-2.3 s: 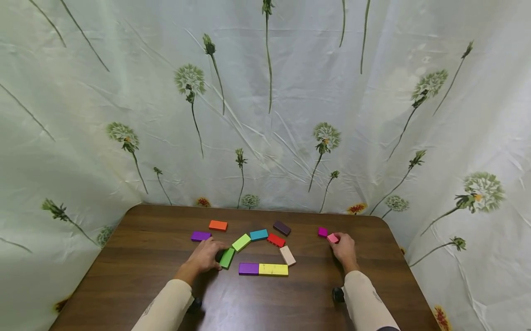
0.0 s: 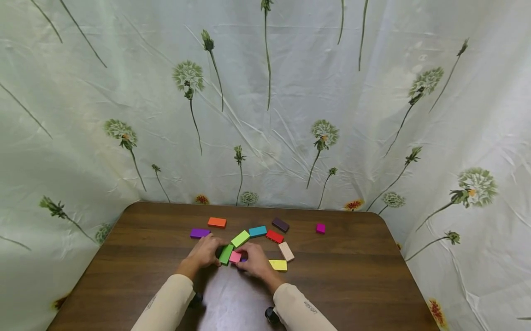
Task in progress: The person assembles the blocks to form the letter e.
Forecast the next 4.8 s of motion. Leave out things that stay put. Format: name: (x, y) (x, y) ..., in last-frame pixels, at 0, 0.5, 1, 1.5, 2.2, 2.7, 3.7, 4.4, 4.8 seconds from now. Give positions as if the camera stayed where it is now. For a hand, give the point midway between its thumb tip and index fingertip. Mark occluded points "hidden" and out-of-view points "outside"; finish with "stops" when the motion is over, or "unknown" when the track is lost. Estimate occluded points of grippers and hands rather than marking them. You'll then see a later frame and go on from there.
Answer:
left hand: (220, 257) (220, 257) (220, 257) (220, 257) (220, 257) (220, 257) (222, 257) (221, 256) (203, 243)
right hand: (232, 261) (230, 265) (231, 267) (231, 267) (252, 262) (263, 269) stops

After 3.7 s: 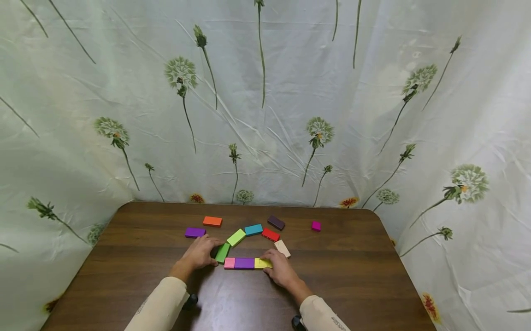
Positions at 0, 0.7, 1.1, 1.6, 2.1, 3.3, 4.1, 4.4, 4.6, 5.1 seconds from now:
long purple block: (195, 233) (195, 233) (195, 233) (195, 237) (194, 241) (200, 238) (218, 277) stops
left hand: (218, 256) (216, 255) (198, 242) (191, 241) (185, 244) (198, 242) (216, 279) stops

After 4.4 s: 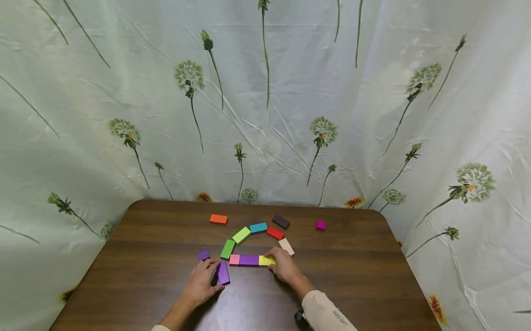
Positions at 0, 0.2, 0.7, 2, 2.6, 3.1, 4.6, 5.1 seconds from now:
left hand: (218, 277) (219, 276) (219, 274) (220, 275) (221, 274) (220, 272) (217, 219) (216, 222)

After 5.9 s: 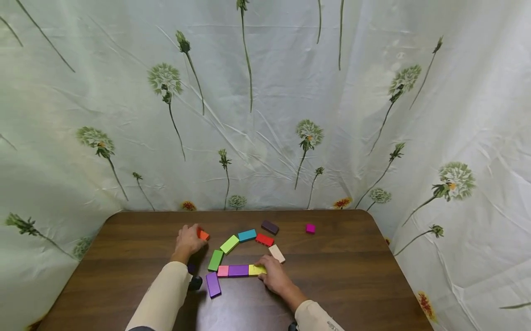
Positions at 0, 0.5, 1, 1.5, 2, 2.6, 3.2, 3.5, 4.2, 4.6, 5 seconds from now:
orange block: (202, 234) (200, 246) (208, 267) (220, 293) (224, 311) (226, 315) (226, 314) (225, 310) stops
left hand: (199, 237) (200, 251) (209, 273) (220, 299) (223, 319) (223, 322) (219, 313) (219, 309) stops

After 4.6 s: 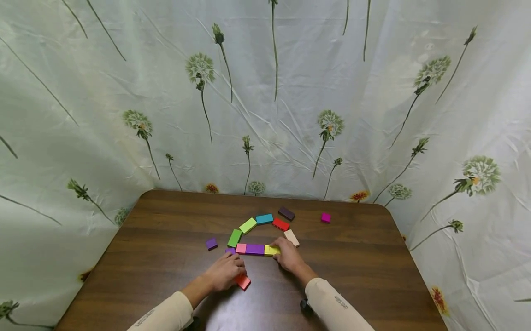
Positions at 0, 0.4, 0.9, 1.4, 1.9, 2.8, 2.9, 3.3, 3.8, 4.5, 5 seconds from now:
dark brown block: (286, 213) (286, 213) (286, 213) (286, 213) (286, 213) (286, 213) (286, 213) (286, 213) (285, 212) (289, 213) (284, 236)
right hand: (270, 253) (270, 253) (270, 253) (270, 253) (270, 254) (269, 251) (272, 243) (285, 219) (285, 216) (288, 216) (282, 241)

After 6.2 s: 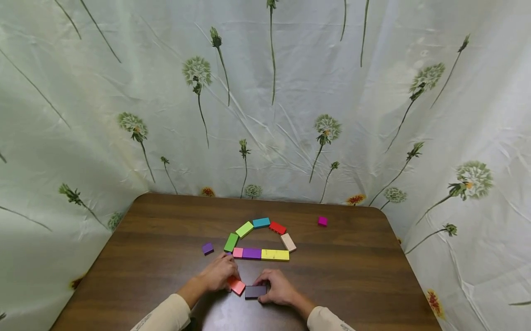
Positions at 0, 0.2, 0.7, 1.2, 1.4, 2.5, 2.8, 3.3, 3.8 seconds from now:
right hand: (253, 296) (252, 297) (251, 298) (250, 298) (251, 298) (262, 280) (298, 240) (319, 220) (318, 223)

